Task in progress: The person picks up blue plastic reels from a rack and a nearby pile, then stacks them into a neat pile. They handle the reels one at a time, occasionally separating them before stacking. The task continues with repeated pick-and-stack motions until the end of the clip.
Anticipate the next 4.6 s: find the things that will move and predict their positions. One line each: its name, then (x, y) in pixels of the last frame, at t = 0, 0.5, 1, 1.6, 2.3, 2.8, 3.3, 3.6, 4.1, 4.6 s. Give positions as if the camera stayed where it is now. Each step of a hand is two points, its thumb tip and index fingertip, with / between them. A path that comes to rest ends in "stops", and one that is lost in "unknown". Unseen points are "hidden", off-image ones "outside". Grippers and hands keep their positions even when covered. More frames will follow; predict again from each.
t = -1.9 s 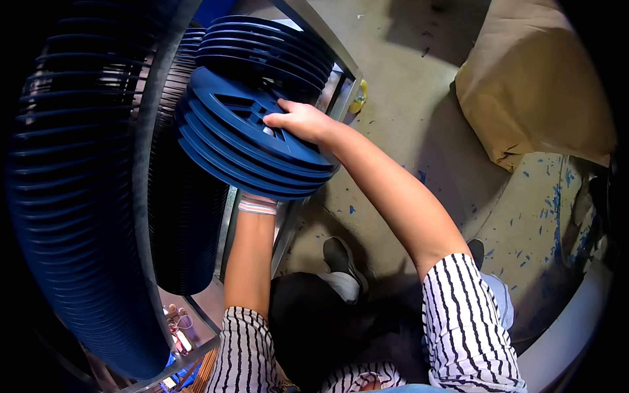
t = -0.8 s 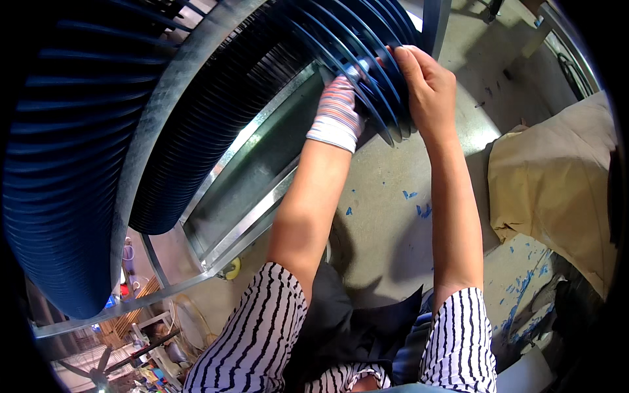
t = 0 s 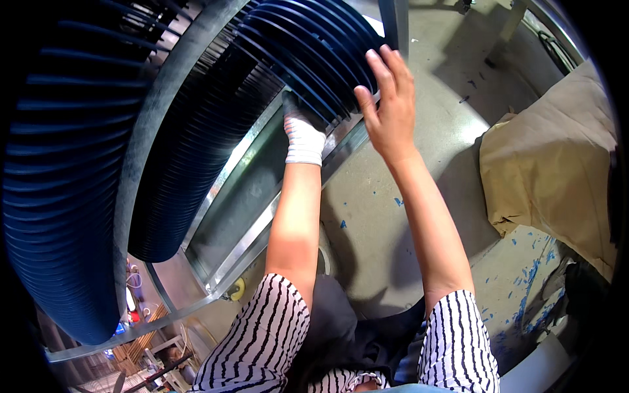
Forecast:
stack of blue plastic reels: (295, 69) (303, 48) (308, 51) (296, 48) (274, 64) (276, 95) (269, 117) (268, 109) (269, 105) (275, 97)
left hand: (283, 82)/(307, 69) (292, 82)/(311, 70) (294, 76)/(316, 67) (278, 73)/(301, 65) (258, 73)/(283, 65) (283, 89)/(302, 87) (305, 131)/(304, 113) (276, 123)/(301, 102) (287, 108)/(302, 98) (261, 91)/(297, 81)
right hand: (357, 88)/(370, 52) (332, 117)/(322, 83) (339, 107)/(337, 96) (329, 108)/(334, 74) (317, 97)/(315, 96) (346, 119)/(343, 116) (354, 161)/(349, 147) (352, 151)/(347, 133) (351, 134)/(347, 120) (336, 114)/(342, 104)

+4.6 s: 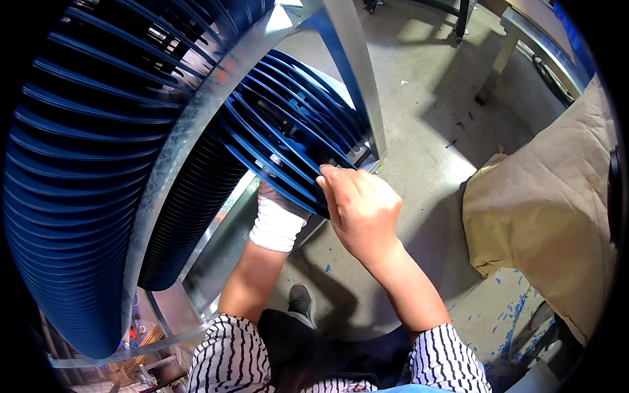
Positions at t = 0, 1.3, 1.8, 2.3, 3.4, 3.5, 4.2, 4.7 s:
stack of blue plastic reels: (280, 162) (278, 179) (284, 166) (278, 144) hidden hidden hidden hidden
left hand: (271, 154)/(299, 146) (309, 190)/(312, 170) (318, 187)/(311, 160) (266, 135)/(292, 128) (337, 304)/(344, 278) (334, 305)/(342, 281) (410, 326)/(418, 309) (385, 280)/(390, 270)
right hand: (324, 179)/(326, 171) (327, 141)/(320, 124) (314, 153)/(310, 138) (335, 151)/(333, 142) (438, 244)/(437, 232) (450, 256)/(451, 243) outside/(479, 392) outside

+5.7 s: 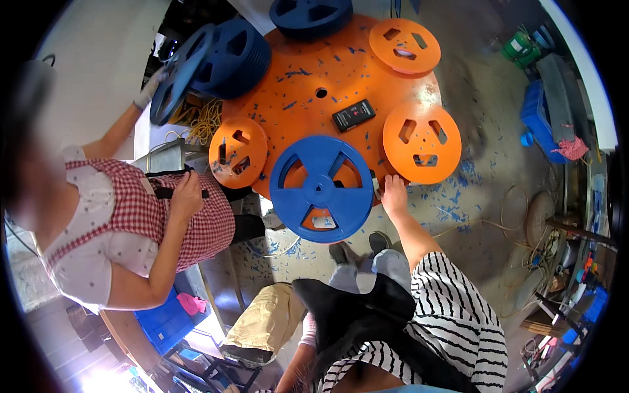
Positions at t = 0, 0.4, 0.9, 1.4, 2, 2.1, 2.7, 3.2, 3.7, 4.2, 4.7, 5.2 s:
blue plastic reel: (228, 52) (228, 52) (223, 55) (225, 78) (351, 96) (362, 105) (391, 297) (431, 322) (401, 306) outside (425, 387) (432, 386)
small trimming knife: (376, 186) (382, 182) (414, 213) (443, 199) (440, 31) (458, 34) (460, 268) (478, 305) (497, 250) (448, 327) (451, 345) (461, 324)
left hand: (322, 314)/(319, 308) (292, 201)/(287, 187) (204, 82)/(197, 111) (226, 108)/(225, 110) (359, 175)/(331, 173) (377, 188)/(346, 189) (424, 311)/(374, 314) (471, 343)/(403, 349) (451, 351)/(386, 349) outside/(434, 384) outside/(440, 379) outside/(445, 382)
right hand: (384, 189)/(387, 178) (385, 187)/(390, 183) (411, 225)/(418, 221) (437, 203)/(440, 200) (430, 41)/(406, 39) (447, 48)/(420, 42) (468, 280)/(458, 274) (483, 304)/(482, 297) (467, 268)/(462, 263) (451, 326)/(446, 329) (452, 335)/(454, 342) (471, 307)/(470, 316)

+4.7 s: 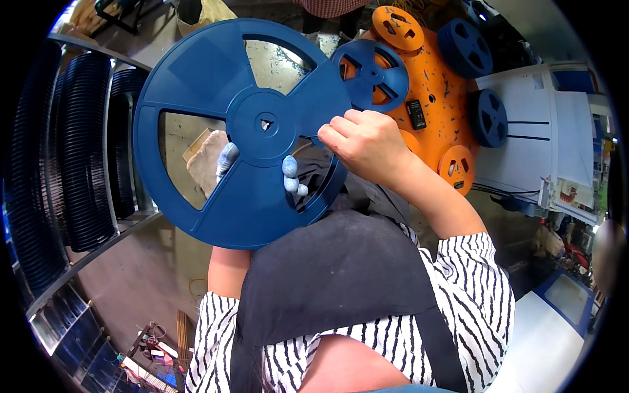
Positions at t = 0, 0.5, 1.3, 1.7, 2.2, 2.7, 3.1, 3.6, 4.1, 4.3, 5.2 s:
blue plastic reel: (254, 128) (248, 140) (239, 152) (222, 151) (206, 153) (217, 161) (207, 158) (221, 126) (237, 135) (256, 138) (377, 118)
small trimming knife: (316, 142) (328, 153) (328, 152) (328, 151) (275, 151) (266, 182) (302, 154) (386, 137) (350, 144) (364, 133) (446, 106)
left hand: (240, 143)/(287, 132) (232, 154)/(280, 141) (220, 166)/(270, 152) (208, 175)/(260, 159) (195, 196)/(224, 139) (209, 213)/(229, 142) (221, 210)/(227, 129) (216, 165)/(194, 106) (247, 163)/(202, 119) (229, 149)/(217, 125) (359, 148)/(367, 112)
right hand: (336, 137)/(335, 138) (351, 156)/(347, 155) (332, 158)/(330, 159) (336, 149)/(336, 147) (253, 141)/(261, 155) (243, 175)/(260, 189) (276, 134)/(282, 152) (392, 113)/(385, 120) (339, 133)/(348, 124) (345, 125)/(356, 120) (439, 102)/(437, 100)

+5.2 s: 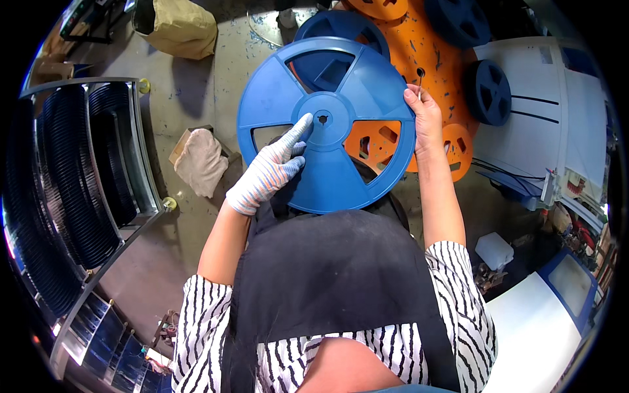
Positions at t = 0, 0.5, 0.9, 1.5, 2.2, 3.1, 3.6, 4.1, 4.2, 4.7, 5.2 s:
blue plastic reel: (324, 122) (319, 125) (284, 116) (243, 140) (253, 146) (260, 140) (280, 132) (300, 126) (296, 128) (278, 134) (269, 139)
small trimming knife: (418, 93) (424, 92) (397, 67) (284, 180) (288, 191) (298, 185) (312, 189) (323, 173) (323, 168) (318, 170) (297, 190)
left hand: (302, 162)/(310, 118) (295, 170)/(304, 123) (267, 135)/(274, 102) (263, 173)/(227, 142) (266, 177)/(242, 142) (246, 163)/(247, 135) (267, 153)/(271, 128) (296, 154)/(290, 121) (286, 156)/(287, 122) (286, 163)/(274, 129) (273, 170)/(267, 133)
right hand: (407, 90)/(407, 86) (410, 89)/(410, 84) (381, 67)/(392, 58) (293, 177)/(294, 177) (299, 189)/(298, 189) (309, 183)/(310, 185) (322, 185)/(326, 185) (313, 178)/(329, 170) (316, 173)/(328, 167) (308, 173)/(319, 165) (310, 192)/(312, 192)

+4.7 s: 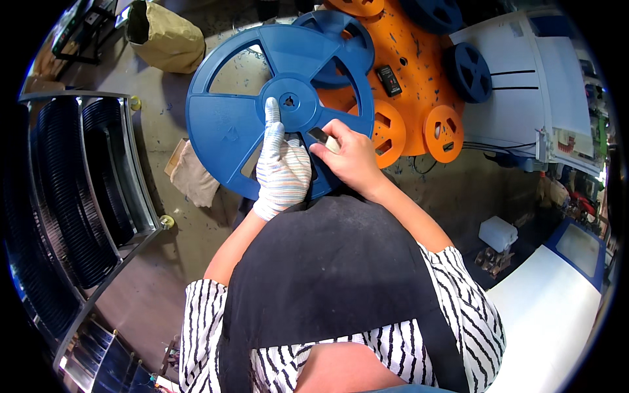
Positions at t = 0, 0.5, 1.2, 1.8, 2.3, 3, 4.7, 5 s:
blue plastic reel: (285, 105) (279, 107) (283, 111) (321, 101) (345, 99) (346, 100) (324, 74) hidden
blue plastic reel: hidden hidden hidden hidden hidden hidden (438, 27) (442, 77)
small trimming knife: (325, 140) (309, 154) (315, 178) (352, 168) (359, 171) (358, 174) (426, 50) (445, 134)
left hand: (294, 133)/(280, 101) (283, 136)/(275, 105) (290, 143)/(283, 106) (308, 112)/(310, 94) (334, 112)/(334, 95) (336, 110)/(332, 92) (326, 155)/(315, 148) (393, 83)/(395, 67)
right hand: (315, 144)/(325, 135) (322, 155)/(325, 152) (325, 178)/(329, 175) (354, 172)/(351, 154) (367, 173)/(361, 152) (363, 177)/(357, 155) (425, 56)/(428, 48) (451, 135)/(450, 129)

